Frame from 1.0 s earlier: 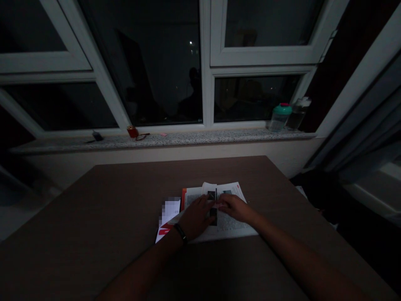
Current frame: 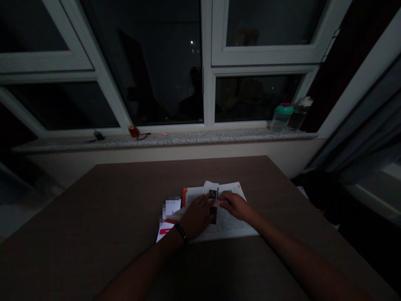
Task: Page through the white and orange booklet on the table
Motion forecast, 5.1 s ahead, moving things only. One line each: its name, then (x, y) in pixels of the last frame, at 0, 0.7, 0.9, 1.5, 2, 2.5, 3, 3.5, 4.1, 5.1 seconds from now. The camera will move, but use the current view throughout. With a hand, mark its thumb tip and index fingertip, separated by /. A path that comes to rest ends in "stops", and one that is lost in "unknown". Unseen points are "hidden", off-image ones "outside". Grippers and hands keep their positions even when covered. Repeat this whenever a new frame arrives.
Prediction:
right hand: (221, 204)/(221, 204) (220, 204)/(221, 203) (220, 214)/(219, 212) (219, 208)/(219, 207) (220, 203)/(221, 204) (218, 212)/(219, 212) (218, 208)/(220, 208) (220, 222)/(222, 220) (221, 224)/(220, 222) (218, 212)/(220, 211)

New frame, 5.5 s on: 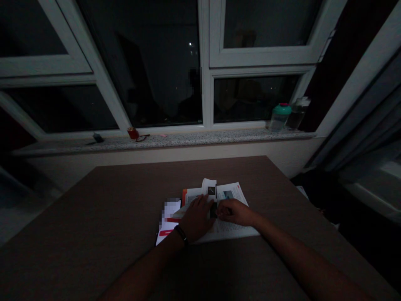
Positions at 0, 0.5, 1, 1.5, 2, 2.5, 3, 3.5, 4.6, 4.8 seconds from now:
loose printed page with orange border: (202, 209) (203, 212) (206, 220) (212, 227) (211, 226) (211, 226) (211, 226) (209, 224) (213, 234) (211, 236)
left hand: (212, 219)/(214, 202) (211, 219)/(215, 202) (205, 214)/(213, 203) (213, 216)/(218, 215) (208, 213)/(210, 199) (212, 218)/(219, 203) (216, 217)/(221, 200) (215, 221)/(217, 210) (215, 219)/(217, 211) (215, 217)/(215, 208)
right hand: (218, 218)/(220, 216) (219, 211)/(224, 208) (220, 216)/(223, 213) (222, 207)/(222, 205) (224, 205)/(221, 204) (224, 196)/(224, 199) (228, 195)/(229, 199) (236, 193)/(232, 194) (224, 206)/(222, 203) (224, 211)/(221, 207)

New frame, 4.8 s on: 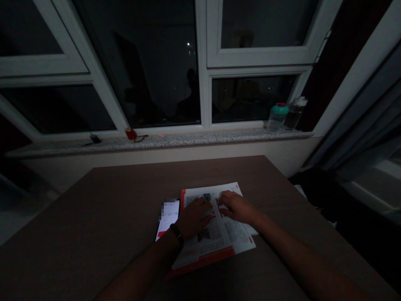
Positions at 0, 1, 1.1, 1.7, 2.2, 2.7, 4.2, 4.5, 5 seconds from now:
loose printed page with orange border: (210, 236) (205, 249) (206, 249) (206, 254) (206, 257) (207, 260) (210, 257) (210, 256) (211, 250)
left hand: (213, 217)/(214, 208) (211, 223)/(215, 209) (211, 224)/(215, 208) (210, 212)/(211, 211) (209, 211)/(211, 212) (210, 212)/(210, 214) (209, 207)/(209, 212) (208, 207)/(208, 209) (214, 224)/(214, 216)
right hand: (222, 211)/(220, 207) (224, 198)/(220, 197) (222, 200)/(220, 200) (218, 209)/(217, 209) (217, 212)/(214, 212) (217, 214)/(214, 214) (214, 212)/(214, 213) (216, 211)/(213, 209) (220, 203)/(217, 202)

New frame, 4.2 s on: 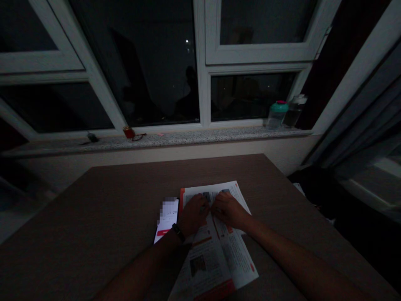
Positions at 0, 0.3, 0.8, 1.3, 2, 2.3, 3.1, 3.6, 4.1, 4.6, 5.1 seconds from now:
loose printed page with orange border: (210, 256) (210, 255) (211, 249) (210, 242) (206, 235) (204, 231) stops
left hand: (208, 207)/(208, 211) (207, 206)/(208, 208) (213, 223)/(213, 215) (210, 222)/(214, 206) (207, 220)/(214, 207) (205, 218)/(214, 206) (208, 213)/(211, 198) unknown
right hand: (214, 211)/(213, 213) (216, 210)/(212, 208) (220, 202)/(216, 201) (222, 199)/(219, 194) (231, 193)/(227, 189) (222, 201)/(214, 198) (219, 206)/(212, 194) stops

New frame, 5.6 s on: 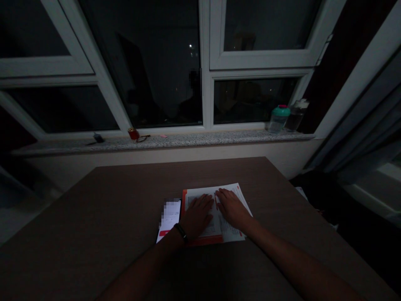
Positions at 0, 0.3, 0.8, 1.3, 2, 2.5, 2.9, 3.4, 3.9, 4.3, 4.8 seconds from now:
loose printed page with orange border: (206, 224) (206, 224) (206, 223) (207, 222) (206, 223) (206, 222) (206, 221) (205, 219) (205, 217) stops
narrow white and orange paper strip: hidden hidden hidden hidden (230, 218) (230, 217) (230, 215) (228, 212) (228, 208) stops

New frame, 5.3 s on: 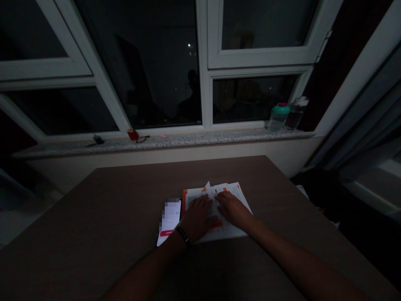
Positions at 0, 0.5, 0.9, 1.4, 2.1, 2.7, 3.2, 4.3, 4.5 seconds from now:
narrow white and orange paper strip: (231, 204) (241, 196) (256, 188) (279, 177) stops
left hand: (217, 218)/(214, 202) (220, 222)/(216, 203) (220, 222)/(216, 204) (221, 222)/(217, 205) (220, 218)/(219, 206) (212, 205)/(212, 206) (209, 199)/(209, 201) (210, 214)/(219, 208) (211, 214)/(217, 203)
right hand: (222, 206)/(214, 198) (232, 205)/(219, 197) (229, 203)/(224, 197) (227, 203)/(224, 197) (231, 198)/(228, 198) (226, 204)/(221, 201) (222, 207)/(217, 207) (222, 199)/(219, 200) (221, 200)/(218, 200)

